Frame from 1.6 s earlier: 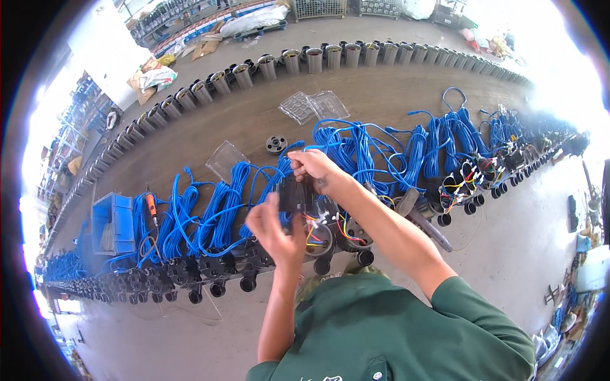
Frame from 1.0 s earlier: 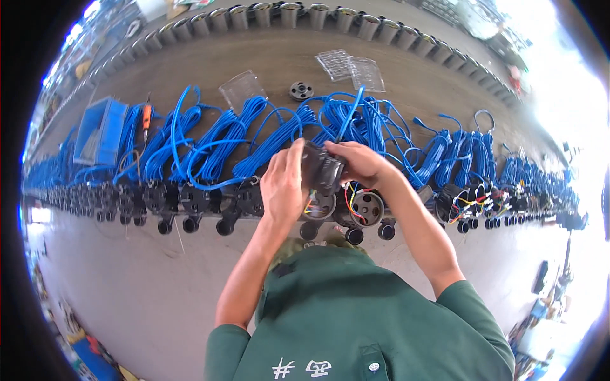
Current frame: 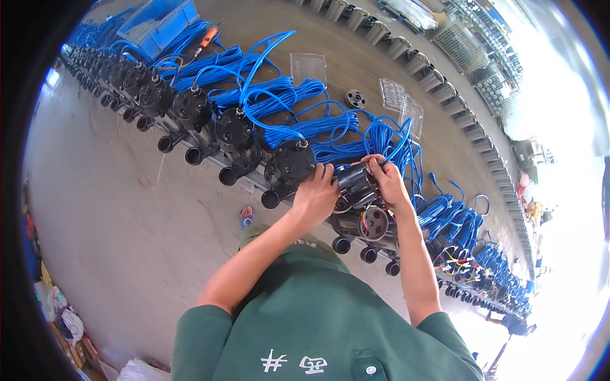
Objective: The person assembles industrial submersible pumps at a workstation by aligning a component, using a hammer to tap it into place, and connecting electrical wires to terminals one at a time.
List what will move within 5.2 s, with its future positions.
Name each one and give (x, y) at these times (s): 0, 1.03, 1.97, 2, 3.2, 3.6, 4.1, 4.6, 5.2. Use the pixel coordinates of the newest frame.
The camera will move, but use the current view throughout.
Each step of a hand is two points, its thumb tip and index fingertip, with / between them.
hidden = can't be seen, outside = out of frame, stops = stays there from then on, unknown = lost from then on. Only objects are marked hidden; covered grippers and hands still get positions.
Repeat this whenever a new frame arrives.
steel hammer with dark handle: (418, 239) (418, 239) (415, 238) (414, 239) (328, 254) (329, 259) (402, 241) (352, 201) (403, 214)
black pump cap with blue cable: (356, 184) (348, 195) (337, 193) (338, 193) (331, 200) (334, 198) (336, 199) (335, 198) (343, 200)
left hand: (333, 197)/(332, 185) (319, 211)/(326, 190) (340, 193)/(345, 176) (339, 193)/(344, 177) (332, 196)/(334, 177) (337, 196)/(337, 176) (340, 219)/(337, 176) stops
right hand: (370, 158)/(362, 161) (369, 177)/(365, 174) (420, 241)/(430, 233) (416, 252)/(429, 242) (341, 272)/(350, 261) (346, 271)/(352, 257) (384, 244)/(384, 240) (356, 221)/(363, 219) (388, 230)/(381, 233)

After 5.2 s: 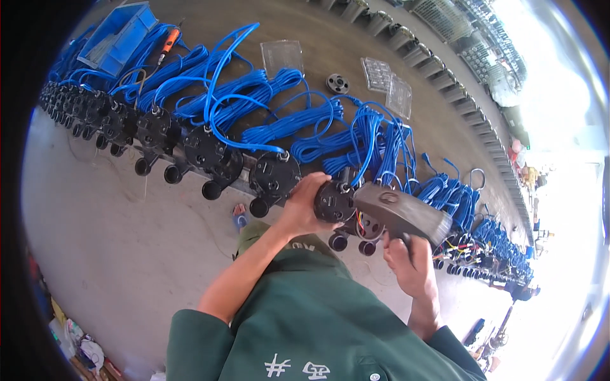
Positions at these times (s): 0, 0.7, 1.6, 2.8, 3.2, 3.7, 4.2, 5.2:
steel hammer with dark handle: (400, 217) (390, 209) (357, 230) (412, 236) (404, 233) (378, 236) (393, 240) (363, 235)
black pump cap with blue cable: (335, 201) (326, 198) (296, 207) (295, 203) (301, 203) (296, 203) (302, 199) (298, 203)
left hand: (336, 218)/(329, 174) (327, 217)/(313, 174) (297, 230)/(297, 217) (299, 227)/(295, 215) (302, 233)/(296, 224) (299, 229)/(294, 220) (303, 230)/(293, 228) (299, 228)/(293, 221)
right hand: (385, 237)/(378, 238) (383, 231)/(379, 246) (363, 245)/(359, 265) (398, 245)/(385, 259) (390, 246)/(385, 260) (366, 253)/(366, 263) (379, 253)/(376, 265) (356, 251)/(353, 263)

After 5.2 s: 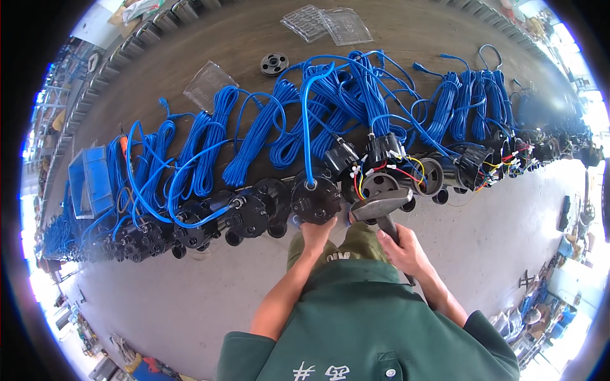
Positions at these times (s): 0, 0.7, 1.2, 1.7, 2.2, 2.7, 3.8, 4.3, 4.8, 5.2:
steel hammer with dark handle: (382, 210) (397, 226) (405, 228) (466, 217) (482, 157) (512, 187) (551, 110) (515, 145) (519, 156) (489, 164)
black pump cap with blue cable: (472, 167) (472, 167) (472, 167) (472, 167) (430, 120) (447, 116) hidden (409, 133) stops
black pump cap with blue cable: hidden (497, 149) (497, 149) (497, 149) (497, 149) (497, 149) (463, 116) (450, 127) stops
left hand: (333, 217)/(325, 214) (331, 214)/(322, 209) (331, 215)/(319, 210) (402, 226)/(396, 228) (433, 122)/(436, 108) (474, 120)/(467, 108) (496, 116)/(492, 113) (488, 121)/(484, 118) (321, 200)/(314, 196) (368, 159)/(363, 152)
right hand: (380, 233)/(385, 243) (386, 251)/(393, 251) (400, 242)/(406, 234) (470, 220)/(475, 218) (487, 172)/(490, 171) (511, 189)/(509, 192) (544, 118)/(538, 121) (517, 157)/(521, 159) (519, 168)/(525, 170) (490, 178)/(500, 177)

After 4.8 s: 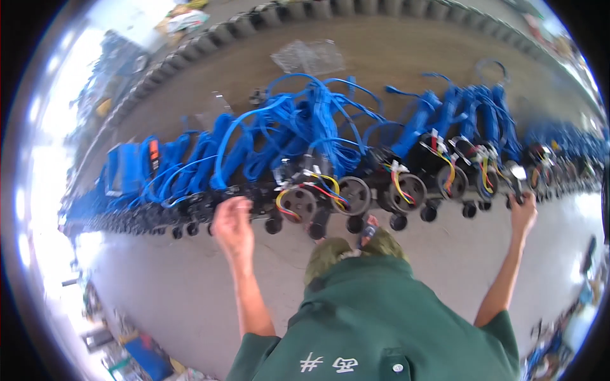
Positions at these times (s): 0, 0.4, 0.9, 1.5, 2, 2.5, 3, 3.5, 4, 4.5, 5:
steel hammer with dark handle: (516, 179) (463, 188) (460, 192) stops
black pump cap with blue cable: (286, 173) (286, 173) (300, 165) (289, 143) (287, 160) (333, 159) (334, 165) (325, 178) (324, 180) (325, 182) (315, 191)
black pump cap with blue cable: (315, 169) (315, 169) (315, 169) (332, 150) (335, 158) stops
left hand: (240, 202)/(240, 199) (280, 173)/(279, 168) (299, 169)/(295, 163) (286, 156)/(280, 136) (269, 172)/(269, 155) (292, 204)/(282, 184) (283, 190)/(303, 190) (317, 202)/(305, 194) (320, 200)/(289, 180) (328, 208)/(287, 177) (318, 215)/(292, 187)
right hand: (513, 193)/(522, 196) (459, 203)/(474, 203) (435, 192)/(452, 184) (332, 166)/(341, 138) (315, 142)/(321, 135) (326, 133)/(310, 138) (335, 139)/(326, 145) (312, 148)/(314, 161) (310, 150)/(312, 160) (312, 151)/(320, 153) (307, 161)/(315, 161)

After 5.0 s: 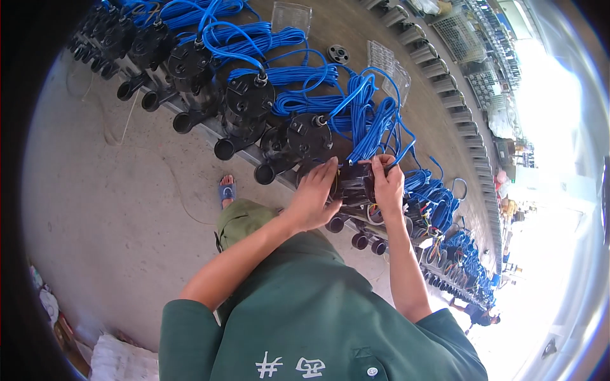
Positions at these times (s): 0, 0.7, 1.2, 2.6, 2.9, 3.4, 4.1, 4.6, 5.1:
steel hammer with dark handle: (425, 247) (425, 247) (425, 247) (405, 260) (383, 232) (379, 211) (361, 194) (366, 181) (419, 207)
black pump cap with blue cable: (356, 183) (353, 188) (338, 184) (341, 185) (340, 185) (342, 186) (345, 185) (340, 186) (345, 187)
left hand: (339, 202)/(337, 162) (332, 209)/(336, 169) (322, 202)/(328, 160) (342, 184)/(345, 164) (340, 184)/(343, 165) (341, 185)/(345, 164) (346, 215)/(348, 164) stops
right hand: (376, 158)/(374, 161) (378, 166)/(378, 168) (356, 166)/(358, 165) (396, 261)/(393, 264) (376, 241)/(373, 240) (380, 236)/(382, 235) (366, 221)/(369, 218) (368, 214)/(369, 218) (406, 229)/(398, 235)

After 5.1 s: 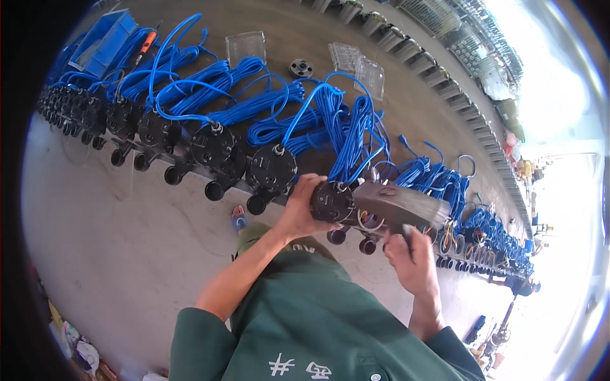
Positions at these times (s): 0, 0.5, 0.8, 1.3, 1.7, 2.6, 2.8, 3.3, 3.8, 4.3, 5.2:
steel hammer with dark handle: (400, 210) (409, 214) (384, 214) (347, 272) (332, 284) (326, 273) (332, 282) (341, 265) (364, 231) (367, 230) (353, 260)
black pump cap with blue cable: (332, 201) (331, 201) (321, 200) (292, 212) (295, 210) (299, 207) (298, 207) (305, 204) (295, 203) stops
left hand: (338, 228)/(327, 181) (336, 227)/(329, 180) (322, 225)/(310, 180) (301, 231)/(295, 220) (305, 229)/(303, 219) (304, 234)/(301, 216) (305, 234)/(303, 217) (313, 228)/(307, 221) (305, 229)/(300, 212) stops
right hand: (389, 235)/(385, 242) (381, 234)/(382, 236) (373, 241)/(376, 247) (351, 279)/(358, 273) (333, 271)/(342, 267) (333, 279)/(339, 274) (331, 270)/(340, 266) (345, 275)/(347, 270) (357, 248)/(356, 261) (357, 249)/(355, 259) (343, 264)/(350, 261)

